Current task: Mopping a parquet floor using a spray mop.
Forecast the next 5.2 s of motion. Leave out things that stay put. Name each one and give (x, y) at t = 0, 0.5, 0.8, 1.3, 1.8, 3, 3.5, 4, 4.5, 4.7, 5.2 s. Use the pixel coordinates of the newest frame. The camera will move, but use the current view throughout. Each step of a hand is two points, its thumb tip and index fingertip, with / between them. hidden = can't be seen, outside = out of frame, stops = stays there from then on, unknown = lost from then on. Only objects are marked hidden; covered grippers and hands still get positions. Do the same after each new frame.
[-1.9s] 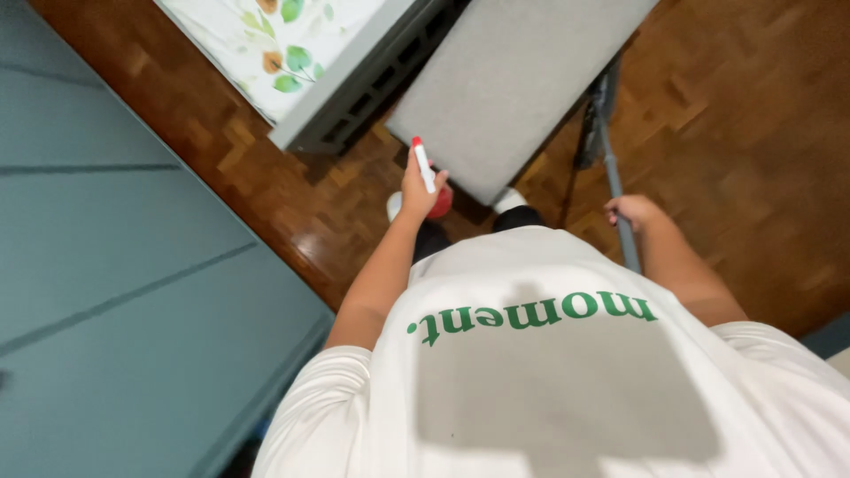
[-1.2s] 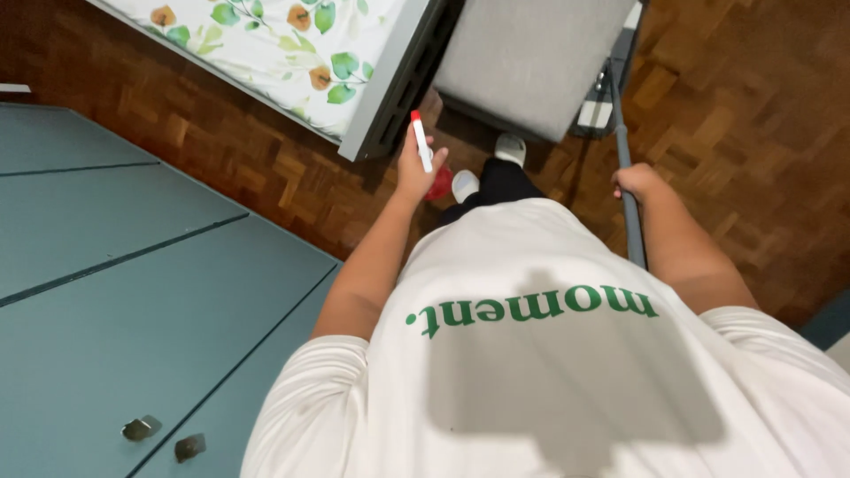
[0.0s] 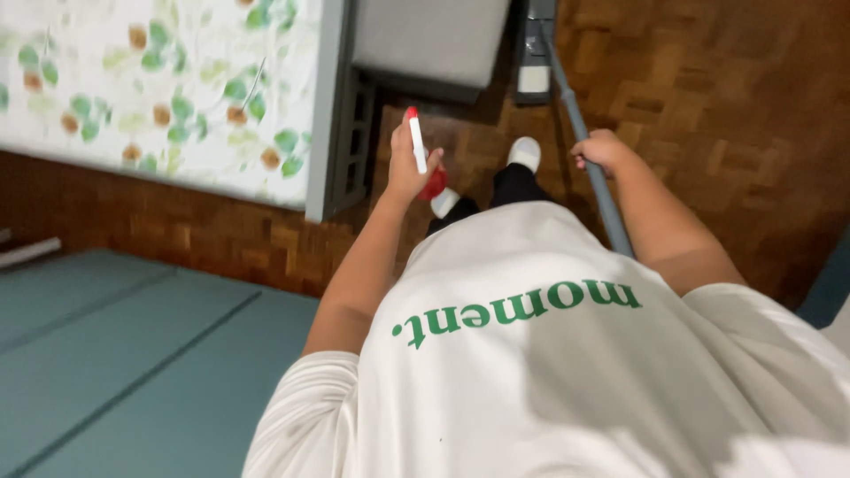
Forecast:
red and white spray bottle: (422, 157) (539, 81) (593, 64) (637, 32) outside outside outside outside outside outside outside
gray flat mop: (568, 97) (661, 51) (668, 102) (668, 92) (668, 53) outside outside outside outside outside outside
left hand: (441, 151)/(407, 110) (547, 84)/(550, 25) (596, 66)/(627, 12) (655, 21)/outside outside outside outside outside outside outside outside
right hand: (575, 151)/(575, 152) (651, 127)/(650, 125) (656, 181)/(650, 179) (645, 156)/(640, 158) (628, 119)/(627, 131) outside/(848, 14) outside outside outside outside outside

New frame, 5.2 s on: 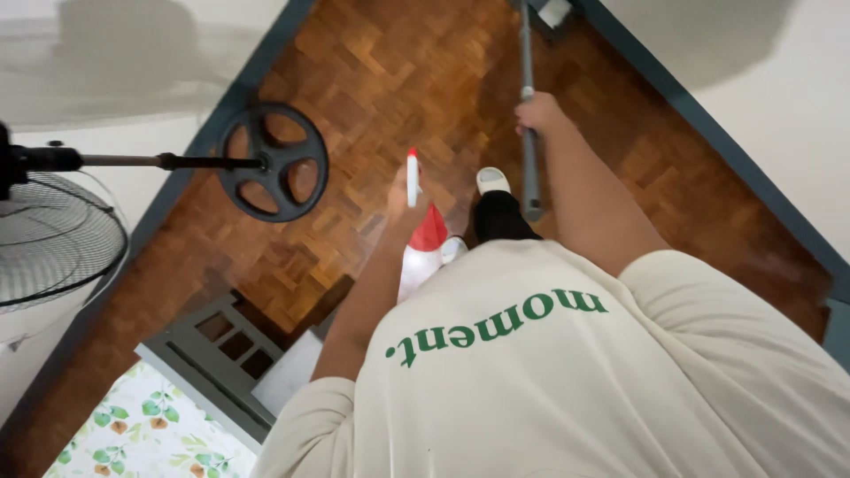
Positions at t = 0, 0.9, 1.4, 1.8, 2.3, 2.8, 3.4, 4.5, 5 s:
red and white spray bottle: (418, 207) (422, 229) (417, 213) (425, 160) (438, 151) (443, 189) (437, 181) (465, 88) (478, 50)
gray flat mop: (526, 64) (484, 144) (484, 74) outside outside (501, 75) (520, 19) outside outside
left hand: (430, 187)/(418, 162) (434, 216)/(425, 187) (429, 200)/(411, 175) (433, 145)/(416, 121) (445, 146)/(429, 118) (453, 178)/(437, 154) (446, 162)/(424, 147) (467, 71)/(440, 53) (485, 34)/(450, 13)
right hand: (524, 101)/(523, 106) (516, 231)/(519, 206) (517, 156)/(521, 134) (509, 42)/(509, 21) (525, 41)/(519, 15) (575, 161)/(562, 124) (618, 80)/(594, 56) outside outside

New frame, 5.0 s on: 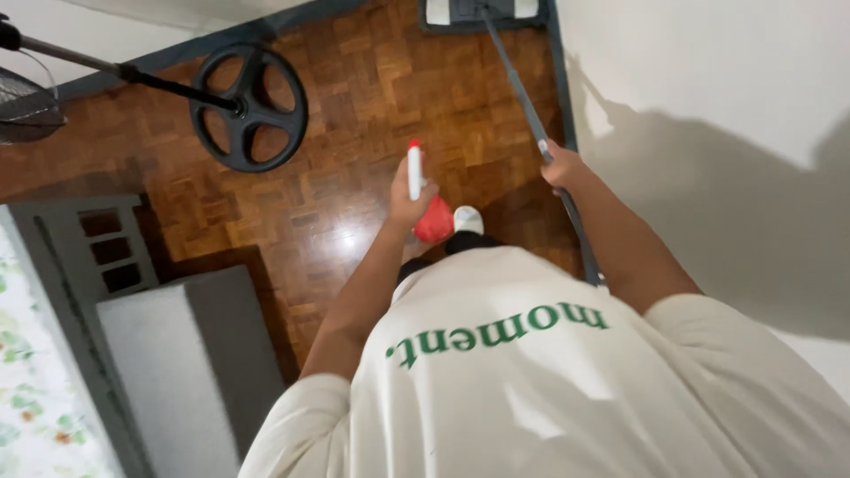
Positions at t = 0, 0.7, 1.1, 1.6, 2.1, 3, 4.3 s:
red and white spray bottle: (422, 197) (382, 242) (367, 246) (372, 235) (361, 271) (350, 282) (344, 342)
gray flat mop: (515, 82) (480, 121) (461, 169) (455, 93) (451, 129) (410, 218) (385, 187)
left hand: (436, 188)/(419, 155) (390, 230)/(374, 205) (380, 239)/(369, 213) (383, 225)/(368, 201) (366, 260)/(355, 241) (347, 252)/(344, 247) (349, 320)/(338, 315)
right hand: (541, 167)/(546, 142) (513, 217)/(512, 180) (497, 269)/(498, 231) (484, 163)/(482, 132) (474, 193)/(474, 159) (453, 310)/(456, 275) (426, 258)/(422, 223)

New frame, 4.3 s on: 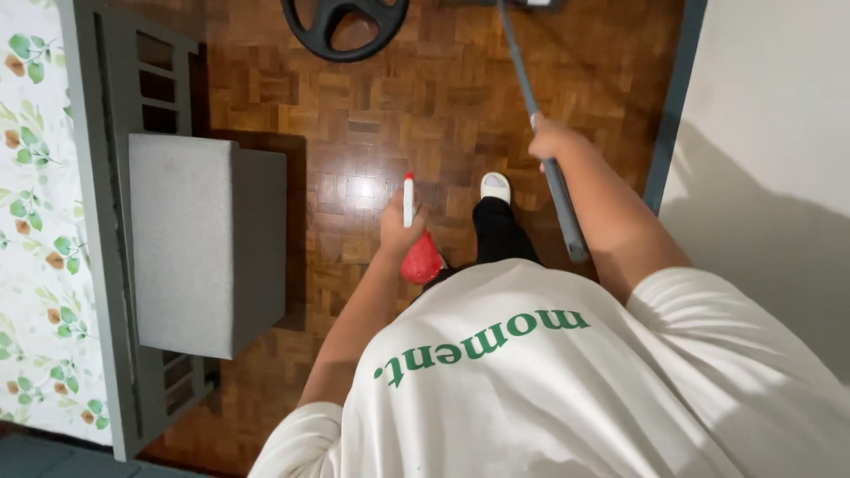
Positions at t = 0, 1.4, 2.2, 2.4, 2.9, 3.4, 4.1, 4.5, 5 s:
red and white spray bottle: (413, 230) (404, 213) (380, 244) (364, 261) (375, 294) (394, 372) (367, 416) (334, 440) (329, 441)
gray flat mop: (522, 73) (484, 54) (484, 103) (479, 156) (471, 239) (476, 341) (450, 399) (418, 435) (427, 397)
left hand: (427, 209)/(415, 201) (416, 189)/(405, 187) (384, 230)/(380, 214) (377, 246)/(366, 228) (384, 287)/(383, 266) (403, 362)/(398, 342) (377, 399)/(380, 389) (342, 425)/(344, 416) (336, 426)/(336, 417)
right hand: (536, 165)/(538, 131) (508, 134)/(504, 113) (497, 147)/(487, 136) (486, 213)/(491, 194) (484, 323)/(493, 292) (496, 430)/(497, 391) outside/(467, 444) outside (432, 477)/(445, 444)

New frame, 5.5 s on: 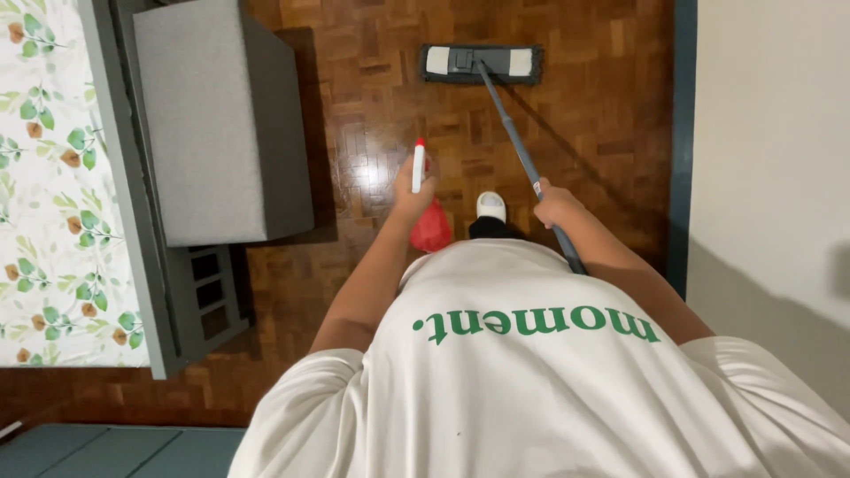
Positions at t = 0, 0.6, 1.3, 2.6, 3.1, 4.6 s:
red and white spray bottle: (422, 197) (403, 133) (375, 56) outside (421, 87) (434, 167)
gray flat mop: (509, 123) (490, 34) outside outside outside (425, 32)
left hand: (431, 180)/(430, 165) (408, 108)/(402, 94) (385, 45)/(382, 28) outside (421, 66)/(414, 62) (432, 153)/(414, 139)
right hand: (545, 213)/(545, 182) (523, 111)/(521, 94) (503, 11)/outside outside outside (488, 60)/(450, 39)

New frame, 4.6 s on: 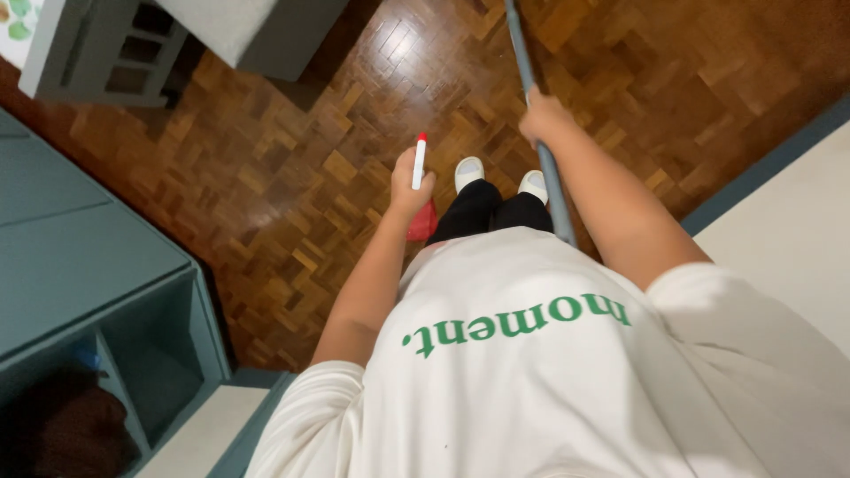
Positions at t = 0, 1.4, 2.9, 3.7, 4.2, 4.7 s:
red and white spray bottle: (418, 187) (413, 180) (441, 123) (499, 42) outside outside
gray flat mop: (523, 64) (469, 65) outside outside outside outside
left hand: (427, 175)/(424, 149) (423, 164)/(415, 141) (452, 106)/(447, 81) (509, 28)/outside outside outside
right hand: (540, 144)/(535, 90) (506, 139)/(503, 104) (603, 78)/(592, 40) outside (693, 42)/(698, 18) outside

